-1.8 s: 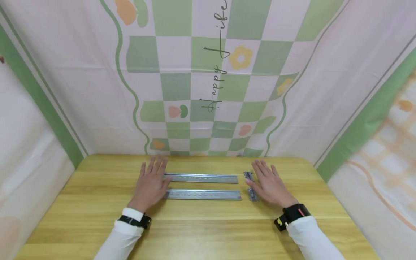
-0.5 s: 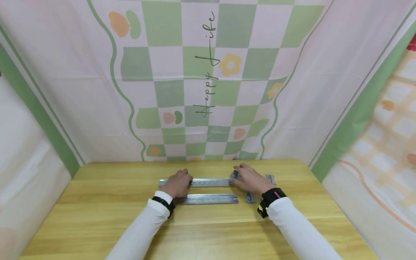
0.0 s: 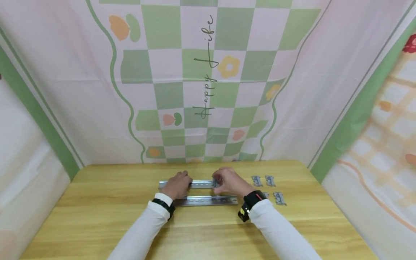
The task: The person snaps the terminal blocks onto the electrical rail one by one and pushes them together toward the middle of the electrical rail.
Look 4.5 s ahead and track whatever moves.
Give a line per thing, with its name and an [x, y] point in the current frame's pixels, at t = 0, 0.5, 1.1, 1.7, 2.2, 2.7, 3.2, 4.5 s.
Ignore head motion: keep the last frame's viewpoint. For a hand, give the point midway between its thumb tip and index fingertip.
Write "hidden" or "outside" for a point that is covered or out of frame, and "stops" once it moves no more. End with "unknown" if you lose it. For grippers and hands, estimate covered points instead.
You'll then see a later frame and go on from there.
gray terminal block: [215, 183] [202, 182] [193, 182] stops
right hand: [222, 183] [209, 181] [201, 179] [200, 180] [200, 180] [200, 180] [200, 180] [264, 182]

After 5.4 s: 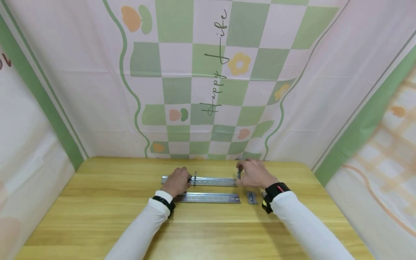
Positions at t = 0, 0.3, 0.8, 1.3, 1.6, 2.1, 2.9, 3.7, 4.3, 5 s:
gray terminal block: [239, 173] [224, 176] [203, 178] [197, 178] stops
gray terminal block: [273, 181] [273, 181] [273, 181] [273, 181] [273, 181] [273, 181] [273, 181] [273, 181] [272, 180] [242, 170]
right hand: [245, 174] [231, 174] [211, 176] [205, 177] [205, 177] [205, 177] [205, 177] [266, 174] [278, 182] [248, 171]

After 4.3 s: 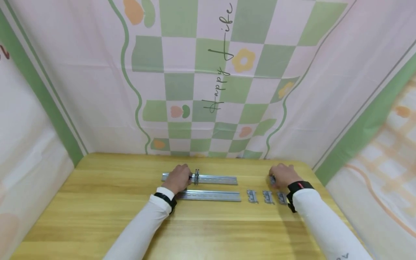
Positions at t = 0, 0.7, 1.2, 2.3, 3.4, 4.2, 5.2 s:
gray terminal block: [273, 179] [243, 169] [211, 175] [200, 176] stops
right hand: [279, 181] [249, 170] [220, 173] [208, 175] [208, 175] [214, 180] [211, 179]

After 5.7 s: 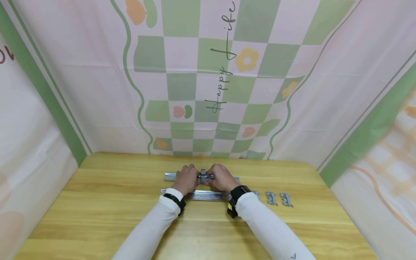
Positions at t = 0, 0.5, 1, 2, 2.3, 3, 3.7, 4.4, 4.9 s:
gray terminal block: [256, 196] [256, 198] [255, 199] [230, 193] [209, 195] [200, 196] stops
left hand: [208, 182] [206, 179] [207, 193] [204, 200] stops
right hand: [213, 179] [218, 178] [251, 190] [236, 193] [218, 191] [207, 193] [208, 194] [208, 195] [227, 194]

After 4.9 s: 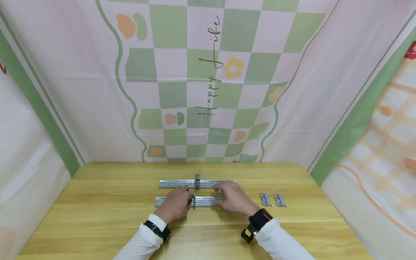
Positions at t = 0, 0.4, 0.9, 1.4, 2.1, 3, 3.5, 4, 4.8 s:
gray terminal block: [265, 199] [264, 199] [263, 199] [256, 194] [236, 195] [197, 199] stops
right hand: [220, 196] [262, 196] [271, 201] [263, 197] [243, 197] [205, 197] [204, 199] [204, 198] [237, 195]

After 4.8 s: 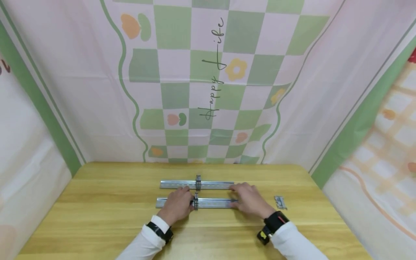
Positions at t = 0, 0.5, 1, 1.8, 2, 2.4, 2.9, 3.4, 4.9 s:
gray terminal block: [280, 202] [278, 203] [278, 203] [216, 199] [209, 200] [202, 201] stops
right hand: [238, 197] [284, 204] [283, 206] [225, 195] [217, 195] [210, 196] [207, 199] [207, 199] [211, 204]

